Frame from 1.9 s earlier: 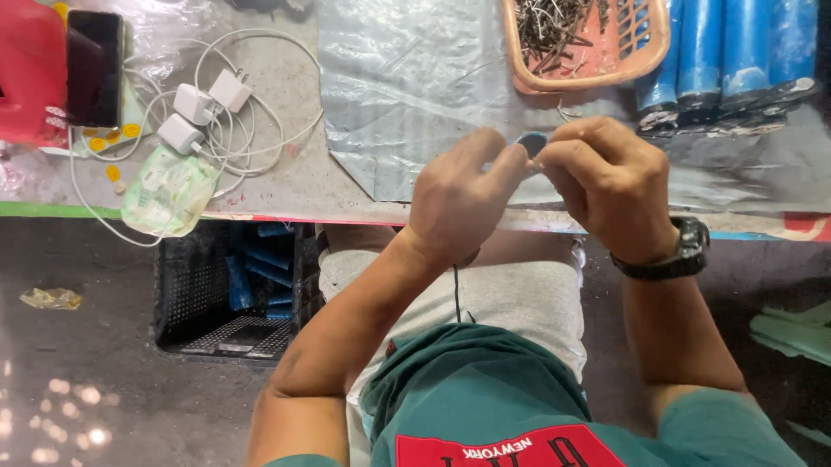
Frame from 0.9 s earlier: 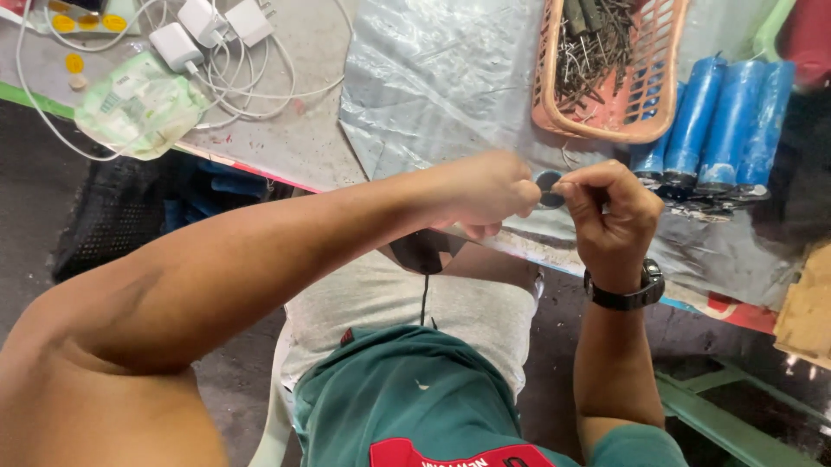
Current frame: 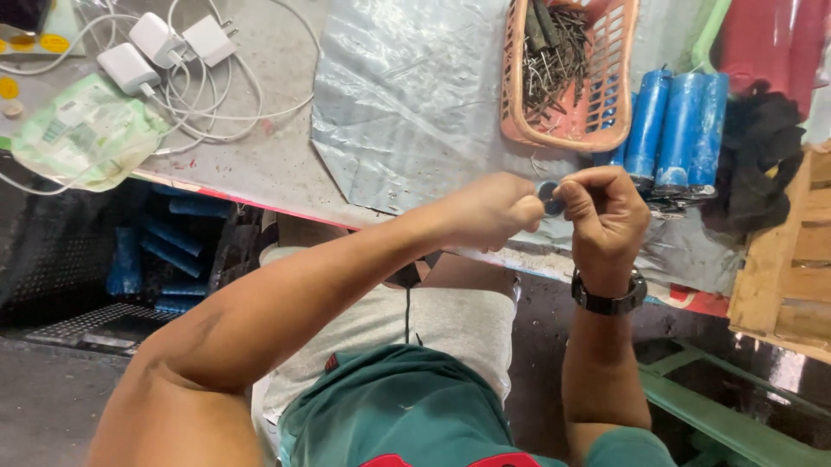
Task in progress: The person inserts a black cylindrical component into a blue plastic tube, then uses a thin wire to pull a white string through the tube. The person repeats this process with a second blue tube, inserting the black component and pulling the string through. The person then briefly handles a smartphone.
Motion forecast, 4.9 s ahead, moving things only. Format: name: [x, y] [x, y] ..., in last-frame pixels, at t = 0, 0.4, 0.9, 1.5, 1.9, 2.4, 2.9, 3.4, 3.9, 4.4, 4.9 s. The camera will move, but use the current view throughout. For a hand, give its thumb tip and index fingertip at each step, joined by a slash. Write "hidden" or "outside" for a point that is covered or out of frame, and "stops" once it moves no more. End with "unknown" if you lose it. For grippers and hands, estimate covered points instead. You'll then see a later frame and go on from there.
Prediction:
blue plastic tube with black end cap: [551, 198] [560, 198] [550, 198] [543, 193] [548, 196] [526, 200] [532, 199] [530, 190] [513, 199] [506, 198] [531, 215]
thin dark metal wire pin: hidden hidden hidden hidden hidden hidden [529, 205] [536, 203] [552, 208] hidden hidden
white string: hidden hidden hidden hidden hidden hidden hidden [552, 190] [568, 201] [559, 213] [580, 217]
left hand: [538, 204]/[531, 226] [554, 203]/[542, 229] [535, 207]/[531, 226] [527, 192]/[519, 213] [530, 207]/[520, 231] [502, 206]/[498, 230] [511, 212]/[509, 230] [517, 215]/[512, 234] [545, 217]/[530, 239] [549, 213]/[531, 239] [552, 222]/[538, 240]
right hand: [567, 174]/[567, 185] [577, 177]/[575, 187] [564, 177]/[566, 184] [510, 214]/[525, 169] [507, 207]/[531, 172] [490, 211]/[513, 172] [493, 210]/[520, 177] [494, 204]/[525, 168] [572, 202]/[576, 205] [558, 205]/[561, 213] [573, 207]/[566, 225]

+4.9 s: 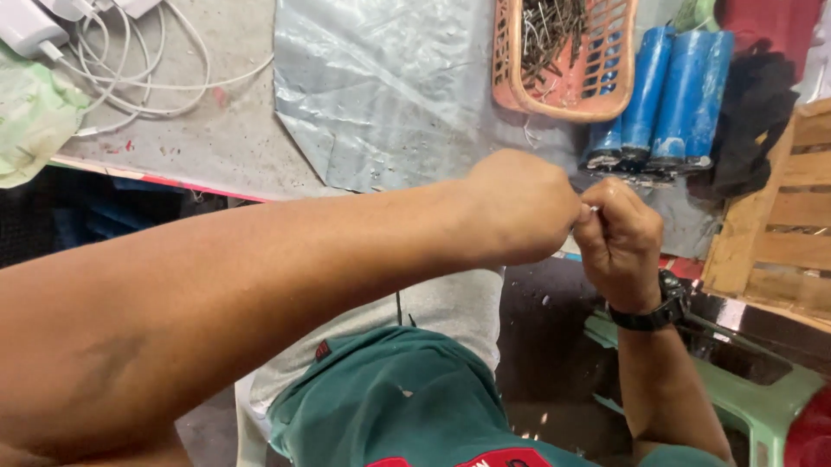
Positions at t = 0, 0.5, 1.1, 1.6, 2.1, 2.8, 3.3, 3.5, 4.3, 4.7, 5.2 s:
blue plastic tube with black end cap: [536, 205] [566, 226] [551, 216] [546, 210] [545, 199] [546, 181] [541, 172] [534, 172] [521, 182] [518, 174] [523, 184]
thin dark metal wire pin: hidden hidden hidden [535, 214] [534, 203] [553, 185] [551, 173] [539, 179] [525, 175] [519, 164] [518, 181]
white string: [591, 209] [590, 223] hidden hidden [557, 188] [567, 172] [560, 161] [551, 163] [526, 168] [518, 161] [521, 169]
left hand: [557, 212]/[542, 230] [547, 223]/[525, 238] [530, 223]/[517, 247] [513, 228]/[513, 247] [508, 219]/[506, 242] [532, 196]/[525, 224] [531, 190]/[523, 221] [522, 196]/[516, 229] [505, 188]/[501, 226] [500, 182]/[490, 220] [502, 200]/[507, 234]
right hand: [585, 199]/[574, 216] [579, 213]/[574, 227] [527, 241]/[569, 172] [518, 223]/[541, 179] [519, 207]/[547, 169] [528, 195]/[552, 151] [521, 186]/[545, 148] [509, 187]/[537, 148] [484, 173]/[497, 171] [480, 157]/[495, 161] [490, 157]/[505, 163]

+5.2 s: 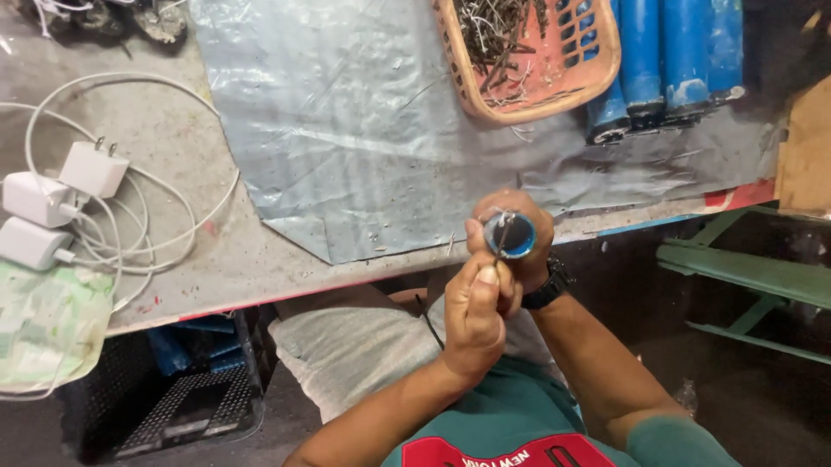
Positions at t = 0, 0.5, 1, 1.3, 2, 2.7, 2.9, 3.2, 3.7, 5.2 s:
blue plastic tube with black end cap: [509, 235] [484, 224] [478, 229] [473, 235] [480, 294] [459, 258] [465, 259] [469, 241] [483, 231] [503, 227]
thin dark metal wire pin: [501, 240] [491, 236] [499, 244] [490, 258] hidden hidden hidden hidden hidden hidden
white string: [503, 219] [477, 211] [468, 219] [462, 223] [458, 286] hidden hidden hidden hidden hidden
left hand: [490, 268]/[507, 298] [493, 265]/[518, 287] [509, 274]/[531, 302] [497, 291]/[510, 319] [452, 282]/[464, 278] [457, 266]/[436, 261] [450, 256]/[422, 256] [453, 239]/[428, 245] [457, 221]/[436, 224] [467, 243]/[467, 255]
right hand: [467, 216]/[484, 219] [438, 206]/[458, 203] [439, 217]/[462, 211] [435, 230]/[456, 221] [477, 321]/[479, 287] [447, 282]/[439, 285] [473, 294]/[452, 289] [473, 279]/[457, 270] [481, 276]/[471, 252] [524, 288]/[484, 256]

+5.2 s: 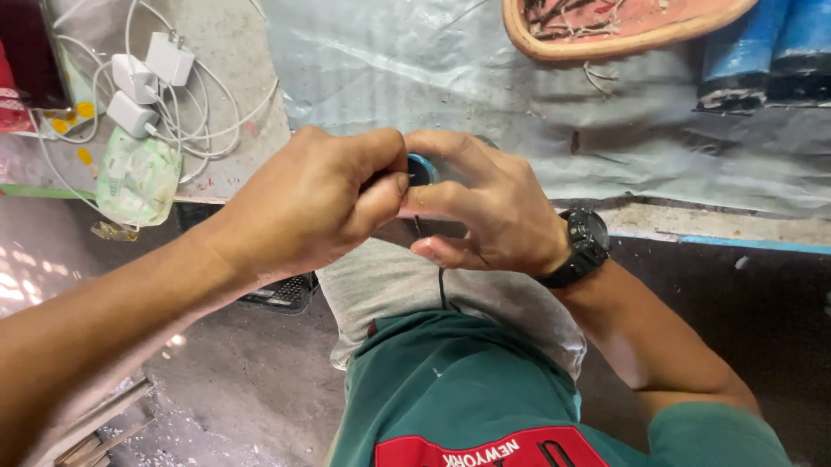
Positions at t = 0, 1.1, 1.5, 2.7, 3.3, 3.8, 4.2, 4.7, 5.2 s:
blue plastic tube with black end cap: [423, 171] [428, 173] [458, 167] [384, 250] [513, 148] [541, 258] [495, 297] [505, 277] [540, 224]
thin dark metal wire pin: hidden hidden [457, 164] [407, 244] hidden hidden hidden hidden hidden
white string: hidden hidden [439, 190] [389, 276] [724, 108] [813, 315] [729, 244] [683, 208] [683, 170]
left hand: [388, 182]/[389, 196] [417, 212]/[409, 217] [429, 203]/[402, 190] [386, 313]/[404, 300] [292, 271]/[285, 251] [355, 334]/[341, 259] [416, 379]/[357, 296] [428, 341]/[383, 275] [444, 325]/[400, 236]
right hand: [421, 246]/[399, 201] [423, 224]/[434, 166] [444, 192]/[471, 158] [359, 238]/[371, 229] [567, 172]/[607, 90] [641, 310]/[575, 176] [604, 283]/[515, 248] [596, 255]/[535, 223] [602, 221]/[554, 182]

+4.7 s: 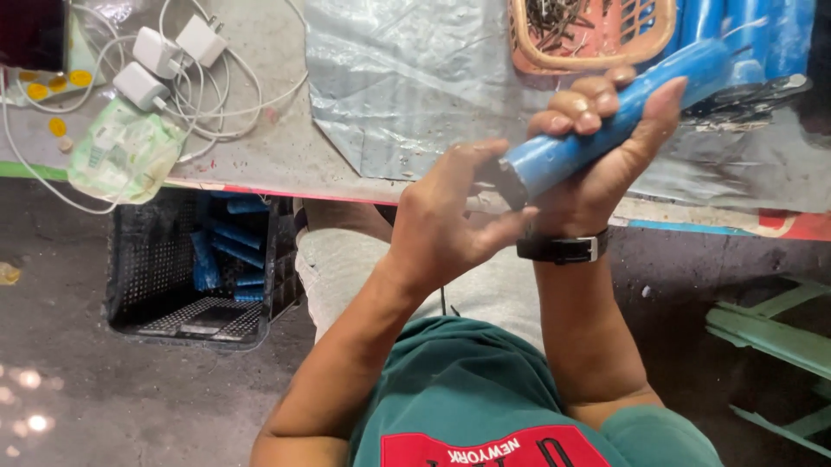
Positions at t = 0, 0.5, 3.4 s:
white string: [745, 27] [723, 34] hidden
left hand: [530, 208]/[499, 144] [533, 206]/[504, 123] [258, 170]/[290, 156]
right hand: [678, 91]/[627, 85] [671, 82]/[619, 80] outside

